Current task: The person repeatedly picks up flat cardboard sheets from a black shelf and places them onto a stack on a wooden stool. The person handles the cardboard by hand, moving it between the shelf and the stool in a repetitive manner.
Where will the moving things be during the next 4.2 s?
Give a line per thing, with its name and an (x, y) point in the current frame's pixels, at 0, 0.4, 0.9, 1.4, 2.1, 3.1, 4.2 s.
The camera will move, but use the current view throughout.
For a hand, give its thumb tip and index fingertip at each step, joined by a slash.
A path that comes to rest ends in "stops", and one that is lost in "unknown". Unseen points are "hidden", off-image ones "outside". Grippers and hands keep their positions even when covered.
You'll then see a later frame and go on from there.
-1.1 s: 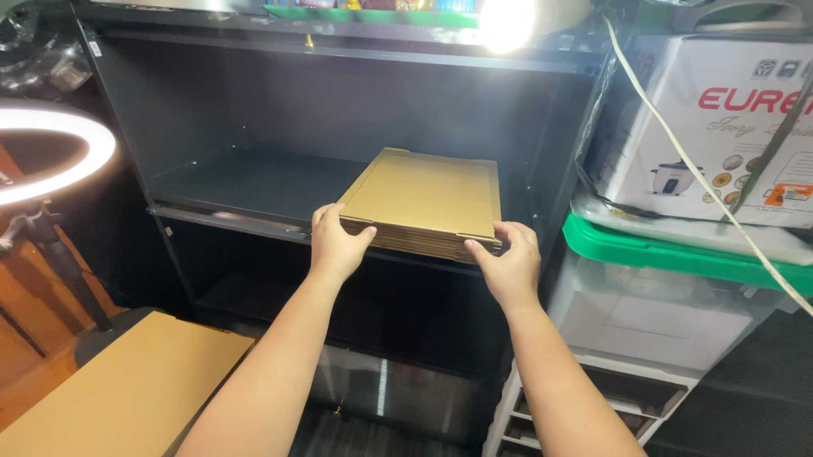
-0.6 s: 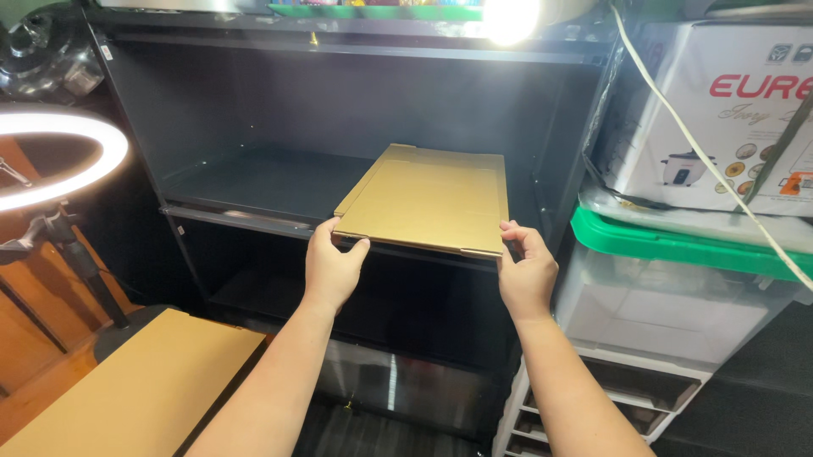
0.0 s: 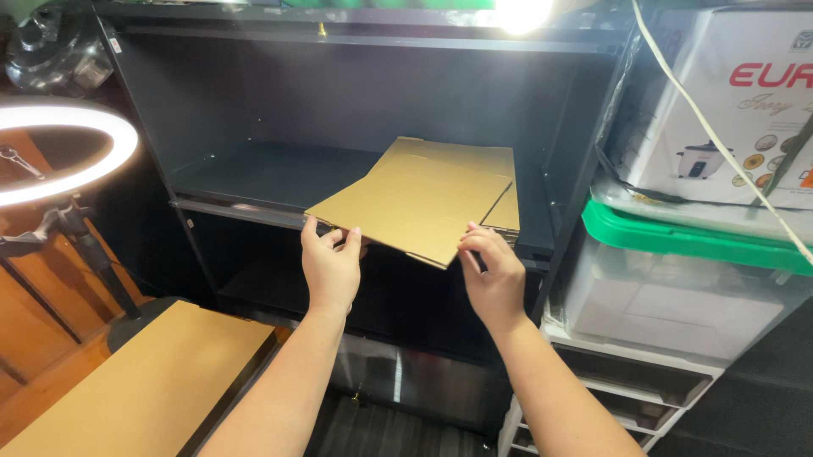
flat brown cardboard sheet: (419, 203) (417, 209) (416, 214) (417, 214) (310, 232) (142, 361) (150, 388)
left hand: (353, 233)/(309, 222) (366, 233)/(330, 223) (350, 241)/(323, 225) (331, 235)/(322, 224) (201, 273)/(194, 260) outside outside
right hand: (458, 246)/(459, 249) (406, 260)/(401, 262) (538, 223)/(543, 213) (533, 224)/(536, 218) (439, 228)/(444, 223) (270, 306)/(272, 298) (269, 340)/(261, 322)

